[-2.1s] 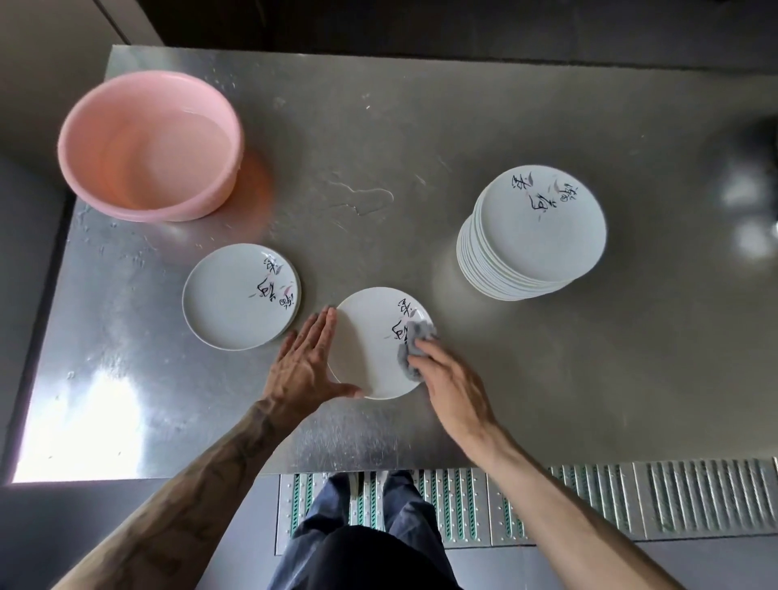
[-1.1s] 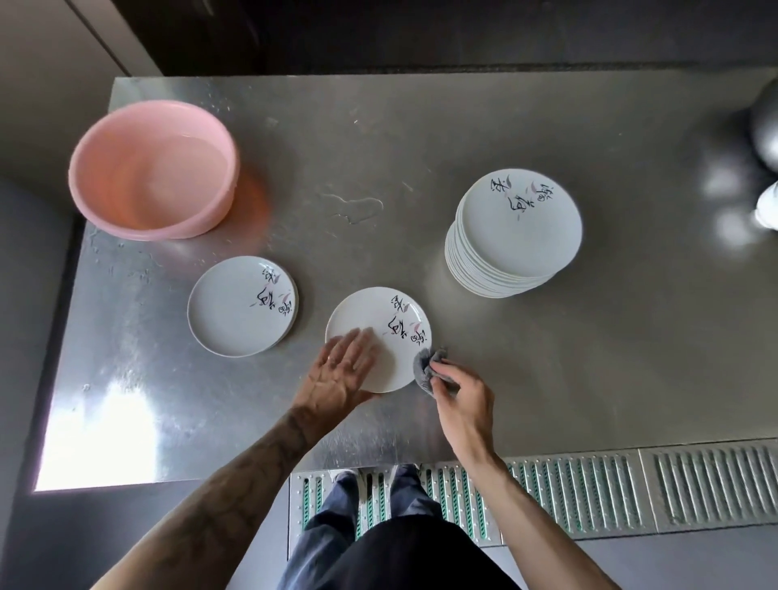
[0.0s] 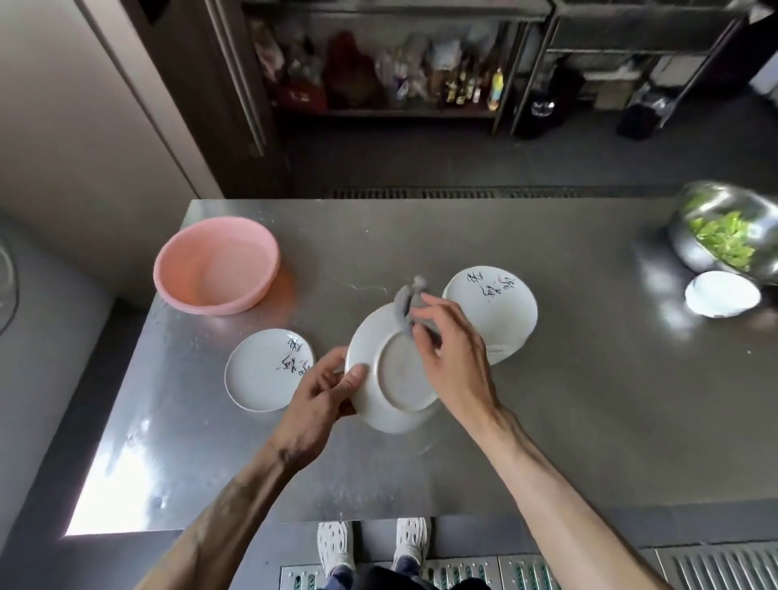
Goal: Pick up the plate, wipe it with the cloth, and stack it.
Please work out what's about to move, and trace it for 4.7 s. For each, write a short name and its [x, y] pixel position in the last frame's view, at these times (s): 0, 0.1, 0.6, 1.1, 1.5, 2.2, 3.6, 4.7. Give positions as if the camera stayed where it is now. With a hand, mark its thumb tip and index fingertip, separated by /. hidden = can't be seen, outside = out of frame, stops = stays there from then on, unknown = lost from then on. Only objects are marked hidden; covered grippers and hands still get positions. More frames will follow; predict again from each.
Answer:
grey cloth: [412, 304] [371, 320] [420, 299] [348, 316] [427, 309] [363, 323] [415, 289] [415, 317]
white plate with calligraphy: [399, 367] [405, 366] [394, 360] [389, 355] [382, 345] [382, 334] [368, 334] [386, 329]
left hand: [366, 365]/[375, 362] [366, 362]/[376, 356] [352, 362]/[363, 348] [347, 357]/[360, 344] [337, 351]/[346, 335] [335, 347]/[348, 332] [319, 345]/[333, 332] [343, 339]/[354, 330]
right hand: [422, 326]/[413, 313] [388, 340]/[373, 325] [435, 314]/[428, 293] [367, 339]/[350, 319] [436, 333]/[433, 309] [377, 357]/[363, 329] [432, 309]/[421, 285] [427, 339]/[415, 317]

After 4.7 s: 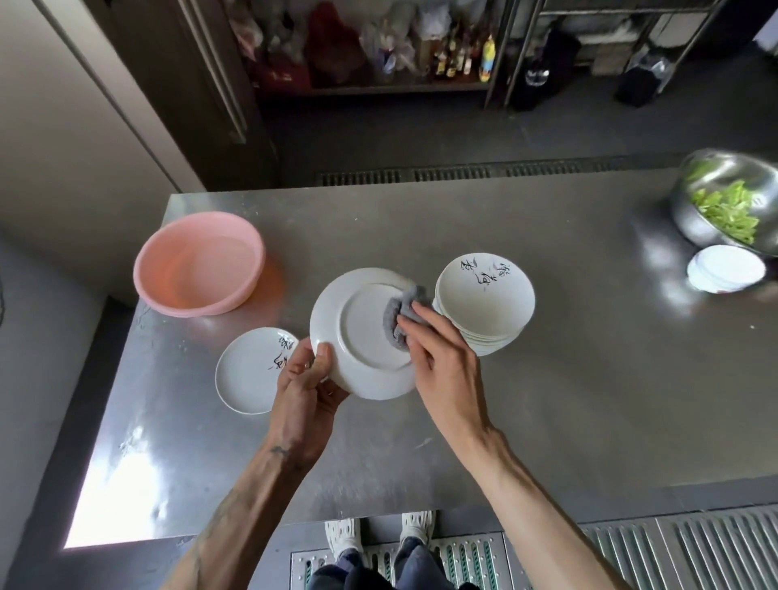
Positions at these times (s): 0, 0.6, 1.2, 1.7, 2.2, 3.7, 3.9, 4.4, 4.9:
grey cloth: [405, 316] [465, 317] [527, 287] [544, 292] [551, 309] [376, 368] [379, 380] [354, 379] [342, 402]
white plate with calligraphy: [373, 333] [419, 292] [471, 288] [489, 288] stops
white plate with calligraphy: [259, 370] [259, 370] [259, 370] [259, 370] [259, 370] [317, 381] [368, 404] [379, 396] [376, 399]
left hand: [330, 344]/[342, 333] [387, 306]/[396, 302] [455, 303]/[465, 293] [465, 320]/[445, 275] [467, 334]/[446, 278] [268, 390]/[273, 367] [320, 408]/[327, 384] [365, 434]/[331, 381] [365, 439]/[330, 380]
right hand: [418, 339]/[405, 316] [467, 304]/[462, 311] [520, 278]/[523, 276] [532, 299]/[539, 293] [557, 300]/[553, 295] [385, 377]/[376, 361] [388, 395]/[376, 380] [355, 398]/[352, 381] [347, 418]/[337, 401]

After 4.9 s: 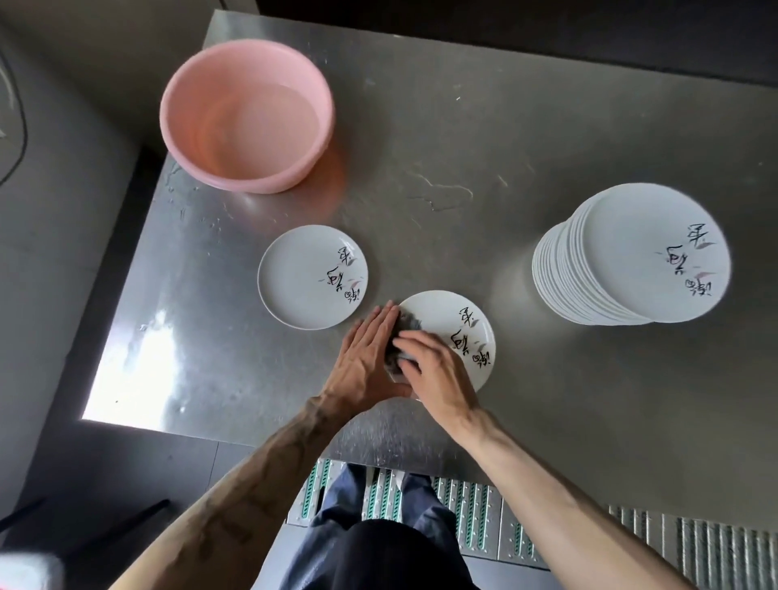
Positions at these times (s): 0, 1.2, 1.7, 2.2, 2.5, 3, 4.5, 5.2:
grey cloth: [402, 342] [426, 342] [423, 326] [435, 323] [432, 365] [415, 364] [469, 315] [490, 375]
left hand: [422, 392]/[390, 311] [424, 396]/[388, 309] [425, 396]/[389, 308] [424, 394]/[388, 309] [423, 398]/[388, 310] [418, 398]/[388, 305] [413, 389]/[387, 304] [422, 392]/[432, 337]
right hand: [405, 362]/[396, 339] [431, 364]/[423, 347] [435, 348]/[423, 327] [438, 345]/[432, 327] [444, 386]/[434, 369] [423, 386]/[413, 371] [486, 339]/[472, 323] [496, 392]/[494, 369]

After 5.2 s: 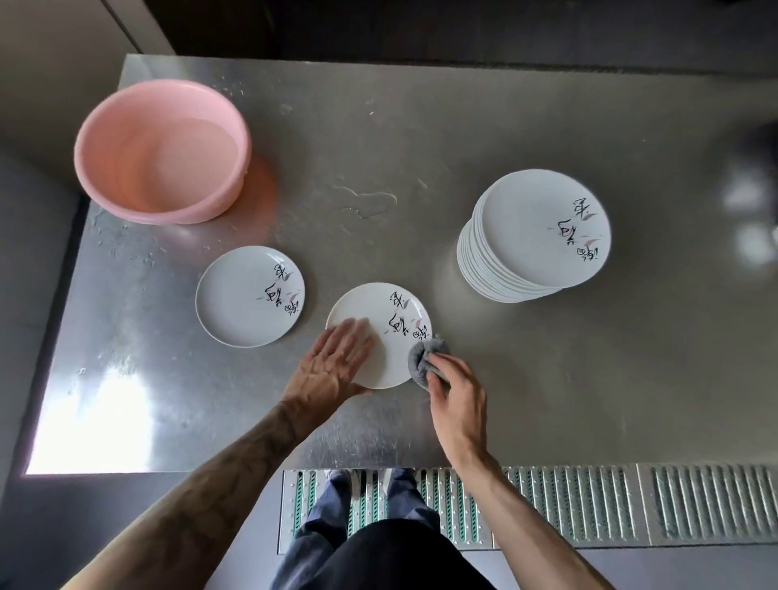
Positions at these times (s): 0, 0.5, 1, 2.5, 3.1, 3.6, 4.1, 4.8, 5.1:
grey cloth: [425, 361] [433, 292] [403, 262] [396, 289] [345, 347] [394, 291] [412, 301] [394, 300] [381, 300]
white plate with calligraphy: [379, 336] [403, 309] [406, 334] [376, 359] [346, 339] [350, 334] [341, 295] [350, 271] [346, 263]
left hand: [368, 389]/[370, 335] [380, 325]/[367, 339] [371, 328]/[386, 315] [324, 349]/[356, 333] [292, 335]/[331, 321] [297, 332]/[330, 312] [284, 303]/[314, 278] [307, 288]/[334, 270] [307, 282]/[336, 268]
right hand: [433, 376]/[429, 355] [444, 310]/[437, 283] [430, 283]/[408, 261] [422, 320]/[401, 291] [379, 381]/[346, 359] [420, 323]/[397, 289] [429, 327]/[417, 295] [401, 325]/[394, 292] [386, 336]/[376, 304]

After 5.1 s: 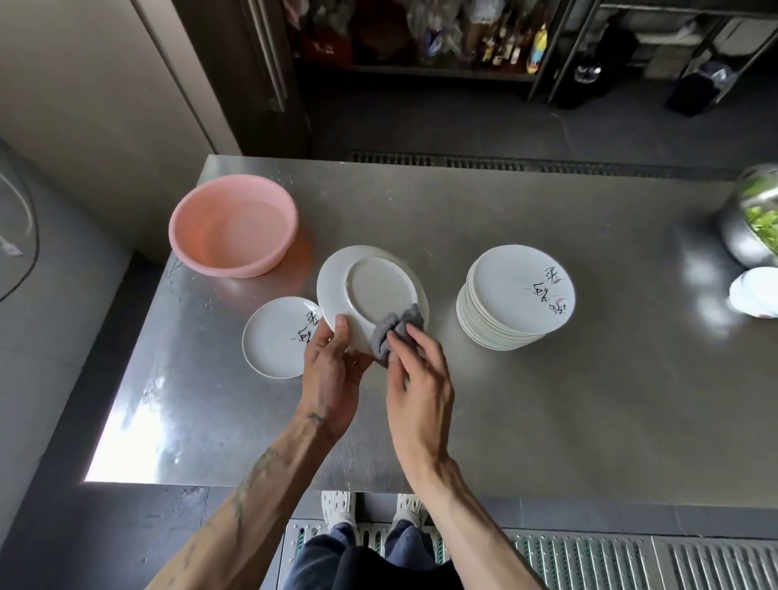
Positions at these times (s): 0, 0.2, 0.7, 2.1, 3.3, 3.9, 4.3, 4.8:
grey cloth: [395, 331] [375, 334] [426, 296] [480, 280] [591, 302] [533, 315] [428, 341] [391, 355]
white plate with calligraphy: [373, 303] [376, 305] [389, 321] [436, 306] [525, 286] stops
white plate with calligraphy: [283, 337] [283, 337] [283, 337] [283, 337] [283, 337] [283, 337] [283, 337] [346, 356]
left hand: [344, 316]/[364, 309] [349, 322]/[371, 319] [355, 326]/[375, 317] [417, 326]/[411, 326] [505, 320]/[491, 268] [449, 316]/[433, 287] [271, 357]/[253, 334] [323, 381]/[305, 346]
right hand: [398, 357]/[391, 333] [375, 365]/[365, 341] [439, 311]/[428, 291] [466, 266]/[472, 277] [589, 296]/[587, 286] [542, 324]/[541, 301] [435, 348]/[431, 329] [398, 365]/[391, 348]

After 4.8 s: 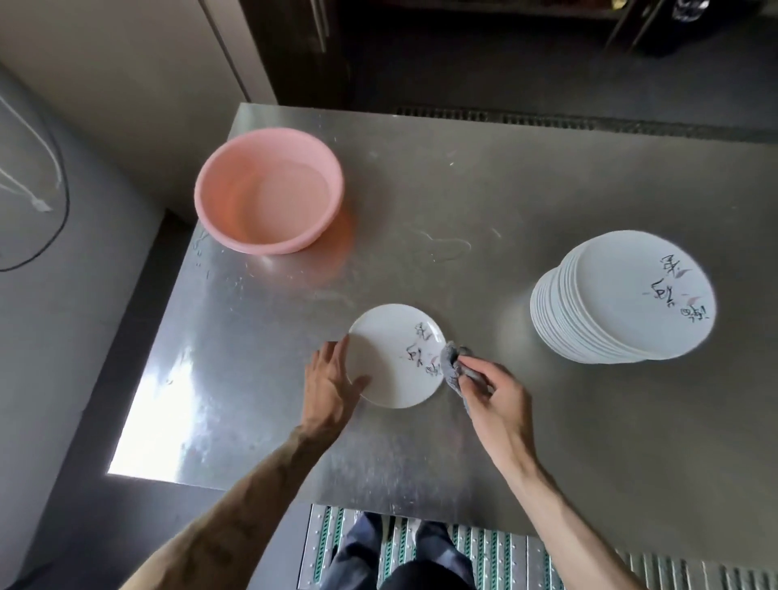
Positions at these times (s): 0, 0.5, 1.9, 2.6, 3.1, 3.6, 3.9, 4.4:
grey cloth: [457, 367] [428, 339] [438, 390] [462, 400] [438, 354] [466, 344] [475, 401] [428, 351]
white plate with calligraphy: [395, 355] [444, 370] [444, 375] [449, 380] stops
left hand: [368, 384]/[348, 341] [429, 410]/[393, 345] [429, 421]/[395, 345] [429, 424]/[402, 344] stops
right hand: [465, 380]/[458, 360] [428, 357]/[426, 339] [448, 413]/[436, 398] [474, 426]/[458, 411] [460, 384]/[436, 366] [493, 372]/[468, 355] [481, 428]/[469, 409] [437, 371]/[423, 359]

